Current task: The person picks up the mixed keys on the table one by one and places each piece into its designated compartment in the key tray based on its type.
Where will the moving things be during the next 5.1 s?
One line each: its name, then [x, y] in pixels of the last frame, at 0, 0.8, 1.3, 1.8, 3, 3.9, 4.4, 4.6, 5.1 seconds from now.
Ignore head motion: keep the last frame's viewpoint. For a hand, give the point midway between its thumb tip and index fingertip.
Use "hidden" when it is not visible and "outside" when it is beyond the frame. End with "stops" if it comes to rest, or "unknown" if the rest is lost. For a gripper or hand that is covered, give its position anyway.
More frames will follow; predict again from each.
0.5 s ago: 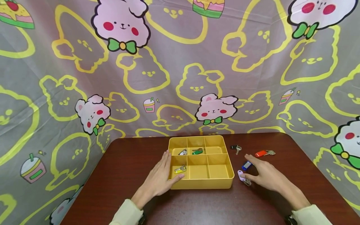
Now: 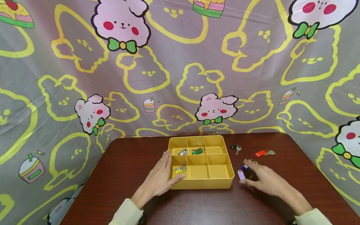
right hand: [242, 172] [242, 182] [242, 182] [242, 183] [245, 186] [248, 184] [250, 180] [249, 178] [246, 175]

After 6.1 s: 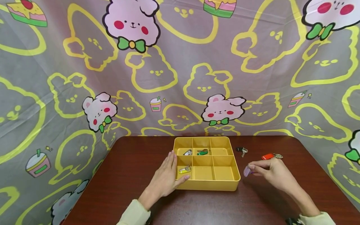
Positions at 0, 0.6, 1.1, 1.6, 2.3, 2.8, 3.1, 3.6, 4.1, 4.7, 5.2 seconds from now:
key with lilac tag: [247, 170] [247, 165] [244, 161] [241, 158] [236, 157] [233, 157] [231, 156] [226, 154] [220, 153] [215, 154] [213, 154]
right hand: [249, 168] [251, 161] [248, 157] [244, 154] [241, 152] [236, 152] [233, 152] [228, 151] [221, 151] [215, 150] [213, 149]

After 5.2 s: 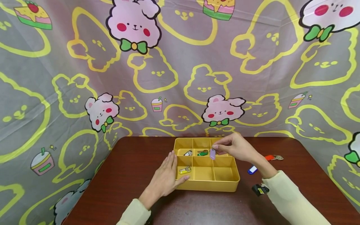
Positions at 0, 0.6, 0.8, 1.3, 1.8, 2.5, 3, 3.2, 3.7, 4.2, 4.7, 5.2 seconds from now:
key with lilac tag: [213, 154] [209, 154] [208, 154] [205, 154] [203, 154] [201, 158] [200, 160] [200, 159] [202, 178] stops
right hand: [213, 149] [209, 149] [208, 150] [206, 151] [204, 151] [201, 154] [200, 156] [200, 156] [200, 155] [204, 153] [210, 152] [216, 152]

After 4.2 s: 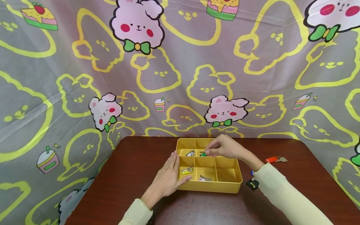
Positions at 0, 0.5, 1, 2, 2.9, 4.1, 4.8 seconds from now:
right hand: [206, 154] [212, 153] [218, 153] [231, 152] [247, 153] [251, 157] [252, 161]

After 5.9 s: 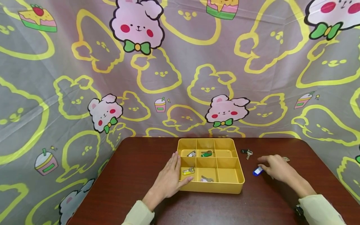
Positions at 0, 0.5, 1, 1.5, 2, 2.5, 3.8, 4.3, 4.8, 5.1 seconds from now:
key with blue tag: [259, 171] [259, 171] [259, 170] [260, 169] [260, 169] [261, 169] [263, 167] [266, 167] [264, 165] [259, 163]
right hand: [258, 164] [259, 165] [261, 166] [262, 167] [262, 167] [263, 167] [271, 166] [274, 165] [271, 165] [262, 159]

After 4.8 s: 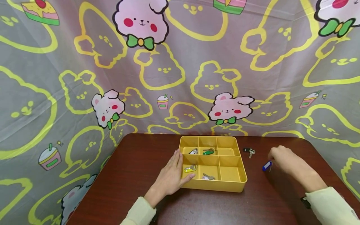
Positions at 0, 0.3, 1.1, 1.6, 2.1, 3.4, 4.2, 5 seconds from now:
key with blue tag: [268, 165] [263, 162] [256, 156] [253, 153] [249, 150] [238, 144] [234, 142] [229, 138]
right hand: [274, 165] [266, 158] [259, 152] [257, 148] [253, 146] [242, 138] [238, 136] [233, 132]

